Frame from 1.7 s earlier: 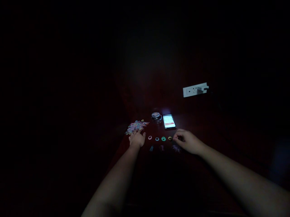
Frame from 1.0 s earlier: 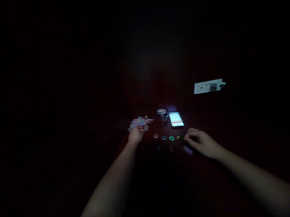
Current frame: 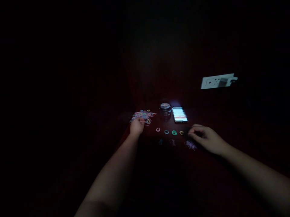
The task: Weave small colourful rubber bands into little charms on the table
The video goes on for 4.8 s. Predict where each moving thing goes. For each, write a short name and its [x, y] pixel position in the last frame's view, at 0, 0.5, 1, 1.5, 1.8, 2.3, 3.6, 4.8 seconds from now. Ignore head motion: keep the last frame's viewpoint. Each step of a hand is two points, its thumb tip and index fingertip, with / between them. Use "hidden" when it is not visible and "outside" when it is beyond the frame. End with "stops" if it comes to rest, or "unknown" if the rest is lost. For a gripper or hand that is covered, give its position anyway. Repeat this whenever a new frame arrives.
left hand: [144, 121]/[144, 121] [144, 121]/[143, 119] [144, 120]/[143, 118] [143, 118]/[142, 118] [143, 118]/[142, 118] [145, 126]/[141, 126] [179, 141]/[178, 141] [177, 142]/[177, 142]
right hand: [189, 133]/[190, 138] [189, 133]/[190, 138] [189, 133]/[190, 138] [189, 134]/[190, 138] [189, 133]/[190, 138] [188, 134]/[190, 138] [182, 140]/[182, 141] [185, 138]/[184, 140]

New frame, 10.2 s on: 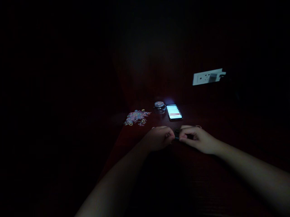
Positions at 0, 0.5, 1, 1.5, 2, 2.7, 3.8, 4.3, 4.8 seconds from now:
small blue rubber band: [177, 138] [177, 137] [177, 137] [177, 138] [178, 138] [177, 139] [157, 140] [156, 142] [156, 142]
left hand: [173, 138]/[173, 138] [173, 138]/[174, 137] [174, 141]/[175, 137] [175, 143]/[175, 139] [176, 144]/[179, 136] [177, 142]/[177, 139] [155, 139]/[158, 137] [154, 134]/[153, 133] [149, 130]/[148, 129]
right hand: [180, 139]/[182, 143] [180, 138]/[181, 140] [180, 138]/[181, 140] [180, 138]/[181, 140] [179, 139]/[182, 142] [179, 139]/[181, 142] [181, 135]/[183, 138] [181, 133]/[183, 136] [183, 131]/[184, 134]

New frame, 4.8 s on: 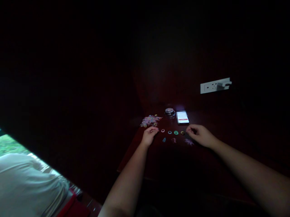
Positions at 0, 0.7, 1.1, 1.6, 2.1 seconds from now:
left hand: [159, 130]/[158, 130] [158, 133]/[157, 132] [159, 133]/[159, 131] [161, 135]/[163, 134] [164, 136]/[165, 134]

